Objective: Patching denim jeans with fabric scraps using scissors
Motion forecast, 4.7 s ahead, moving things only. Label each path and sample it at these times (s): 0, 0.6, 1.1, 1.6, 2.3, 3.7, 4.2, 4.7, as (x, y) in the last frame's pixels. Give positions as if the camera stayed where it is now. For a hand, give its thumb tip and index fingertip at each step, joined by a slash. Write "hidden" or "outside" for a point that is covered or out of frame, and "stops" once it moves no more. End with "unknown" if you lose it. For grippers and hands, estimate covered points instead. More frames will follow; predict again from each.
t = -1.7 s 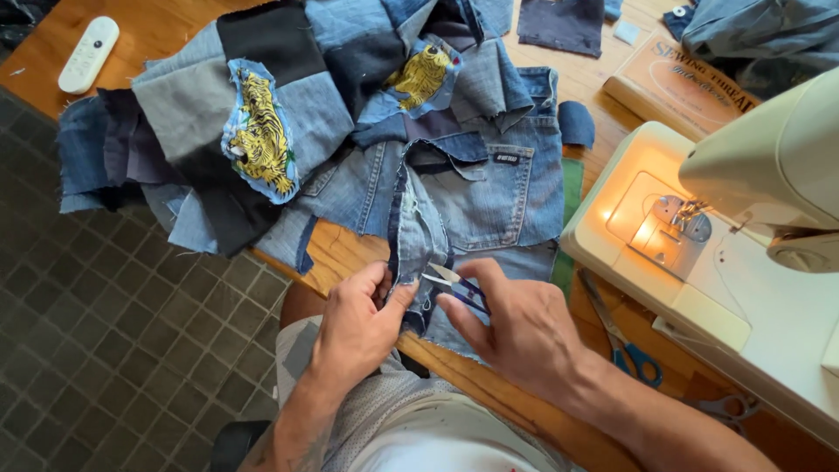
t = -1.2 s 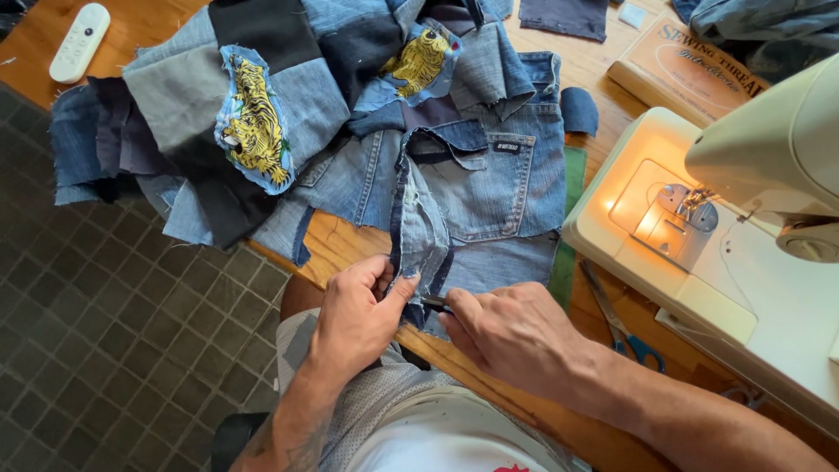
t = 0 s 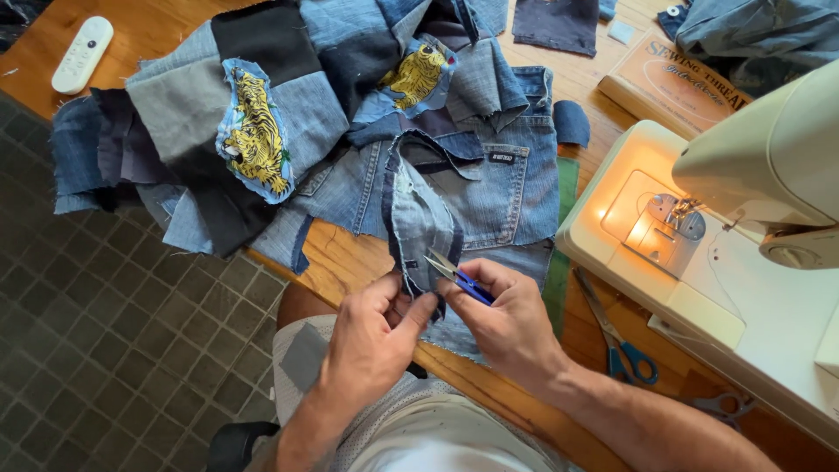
blue thread snips: (460, 278) (466, 289) (446, 311) (446, 308) (461, 291) (448, 344) (446, 338) (460, 331)
dark denim waistband with leather label: (422, 233) (426, 246) (427, 247) (426, 246) (410, 250) stops
left hand: (439, 298)/(417, 318) (409, 301)/(425, 285) (409, 300)/(417, 303) (406, 300)/(415, 305) (399, 308)/(427, 288) (412, 323)/(411, 311) (412, 328)/(390, 337) (414, 333)/(361, 343)
right hand: (443, 284)/(443, 292) (449, 304)/(462, 300) (449, 328)/(474, 328) (447, 324)/(480, 326) (428, 295)/(436, 302) (460, 344)/(472, 399) (457, 342)/(477, 385) (468, 333)/(488, 378)

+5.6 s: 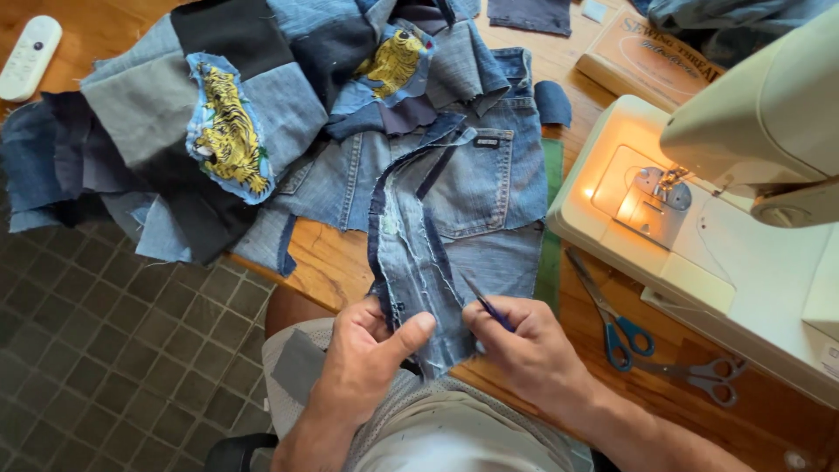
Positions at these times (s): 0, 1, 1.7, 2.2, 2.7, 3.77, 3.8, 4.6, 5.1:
blue thread snips: (488, 304) (450, 360) (510, 198) (499, 169) (602, 388) hidden hidden hidden (571, 87)
dark denim waistband with leather label: (408, 256) (433, 272) (434, 270) (439, 277) (440, 227) (403, 254) (403, 255) (394, 258) (429, 244)
thin denim offcut strip: hidden hidden hidden hidden (484, 388) (554, 82) stops
left hand: (431, 320)/(438, 311) (432, 248)/(402, 229) (433, 149)/(427, 150) (440, 159)/(468, 96) (362, 118)/(383, 121) (400, 259)/(389, 242) (397, 264)/(387, 241) (399, 301)/(390, 284) (406, 290)/(410, 269)
right hand: (465, 309)/(498, 344) (459, 378)/(482, 375) (498, 203)/(479, 192) (468, 198)/(480, 139) (544, 429)/(504, 354) (532, 124)/(529, 127) (531, 129)/(529, 130) (556, 61)/(561, 77) (459, 222)/(461, 234)

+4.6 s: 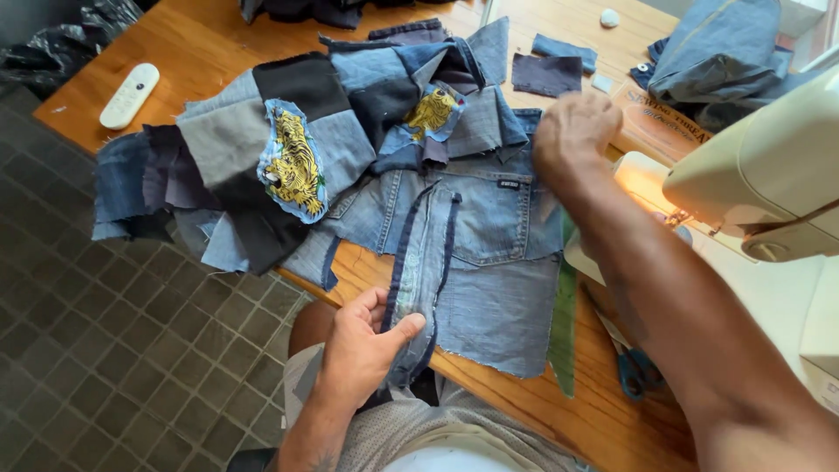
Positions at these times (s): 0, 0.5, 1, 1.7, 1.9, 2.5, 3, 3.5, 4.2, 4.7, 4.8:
dark denim waistband with leather label: (421, 282) (456, 269) (454, 294) (455, 309) (461, 304) (467, 306) (444, 312) (432, 303) (410, 284) (424, 293) (405, 298)
left hand: (424, 321)/(416, 306) (433, 310)/(438, 290) (362, 305)/(364, 300) (448, 293)/(437, 287) (456, 287)/(442, 287) (451, 296)/(427, 287) (372, 298)/(344, 310) (341, 317)/(333, 313) (285, 232)/(284, 238) (373, 242)/(377, 249) (399, 254)/(407, 258)
right hand: (570, 122)/(574, 135) (483, 252)/(485, 263) (544, 299)/(542, 294) (558, 289)/(542, 282) (556, 280)/(552, 275) (559, 283)/(551, 282) (564, 288)/(563, 291) (558, 282)/(565, 292) (537, 278)/(554, 286) (453, 283)/(471, 246) (417, 289)/(420, 232)

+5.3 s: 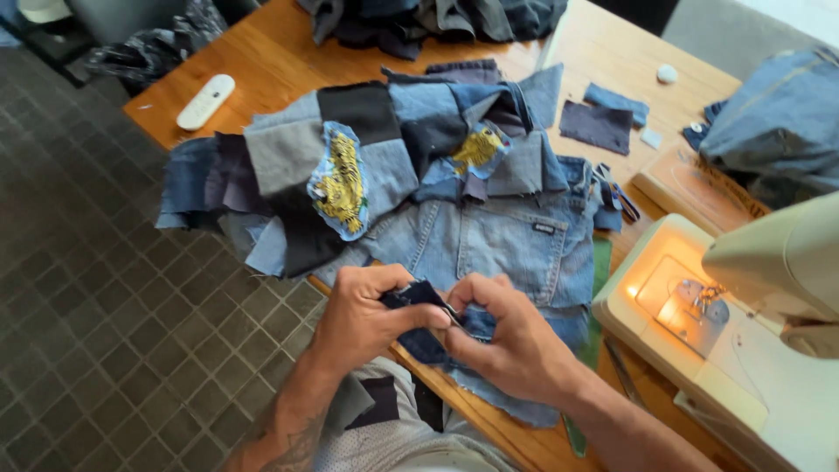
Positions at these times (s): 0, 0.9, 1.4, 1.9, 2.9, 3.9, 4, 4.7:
dark denim waistband with leather label: (433, 321) (451, 347) (424, 345) (431, 352) (436, 318) (421, 343) (432, 339) (442, 317)
left hand: (449, 317)/(429, 311) (433, 287)/(432, 288) (367, 284)/(372, 282) (333, 279)/(346, 281) (458, 342)/(453, 268) (367, 338)/(360, 331) (346, 331)/(339, 324) (340, 270)/(339, 264)
right hand: (441, 328)/(456, 322) (446, 301)/(461, 313) (440, 334)/(466, 348) (460, 355)/(507, 365) (447, 300)/(461, 293) (538, 316)/(537, 318) (547, 328)/(548, 326) (554, 326)/(553, 306)

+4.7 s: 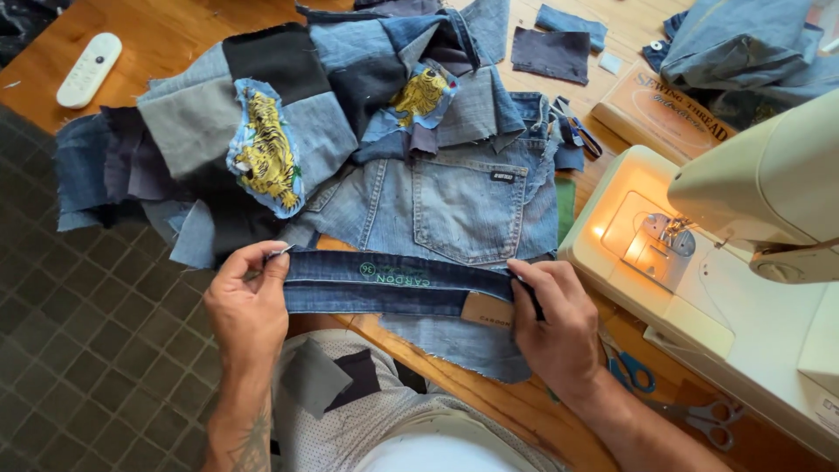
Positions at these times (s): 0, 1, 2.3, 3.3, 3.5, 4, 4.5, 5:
dark denim waistband with leather label: (400, 287) (385, 272) (385, 275) (351, 264) (357, 262) (342, 257) (357, 264) (368, 268)
denim patchwork with tiger patches: (299, 131) (299, 131) (299, 131) (299, 131) (299, 131) (280, 86) stops
left hand: (283, 252)/(282, 245) (275, 234)/(262, 229) (296, 239)/(274, 210) (241, 193)/(238, 191) (254, 206)/(242, 196) (195, 125)/(171, 104) (203, 166)/(170, 194) (271, 218)/(247, 216)
right hand: (518, 281)/(514, 260) (520, 284)/(521, 275) (519, 281)/(516, 258) (483, 276)/(494, 279) (481, 271)/(499, 275) (446, 270)/(452, 249) (477, 271)/(499, 250) (484, 282)/(500, 282)

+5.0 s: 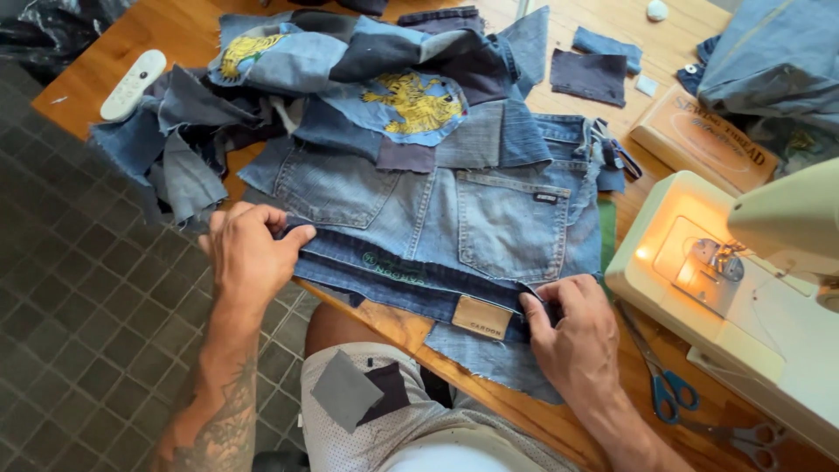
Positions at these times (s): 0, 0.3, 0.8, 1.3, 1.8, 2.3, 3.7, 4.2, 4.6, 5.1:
denim patchwork with tiger patches: (321, 102) (321, 102) (321, 102) (321, 102) (321, 102) hidden (289, 169) (295, 207) (300, 202) (313, 224)
left hand: (311, 231)/(287, 229) (306, 231)/(290, 227) (287, 238)/(275, 231) (292, 220)/(286, 217) (313, 177)/(292, 165) unknown
right hand: (526, 299)/(542, 300) (527, 295)/(536, 297) (528, 314)/(525, 304) (533, 306)/(538, 294) (530, 282)/(553, 269) (470, 204)/(485, 211) (359, 301)/(346, 279) (371, 238)/(402, 216) (391, 211)/(399, 220) (464, 183)/(458, 180)

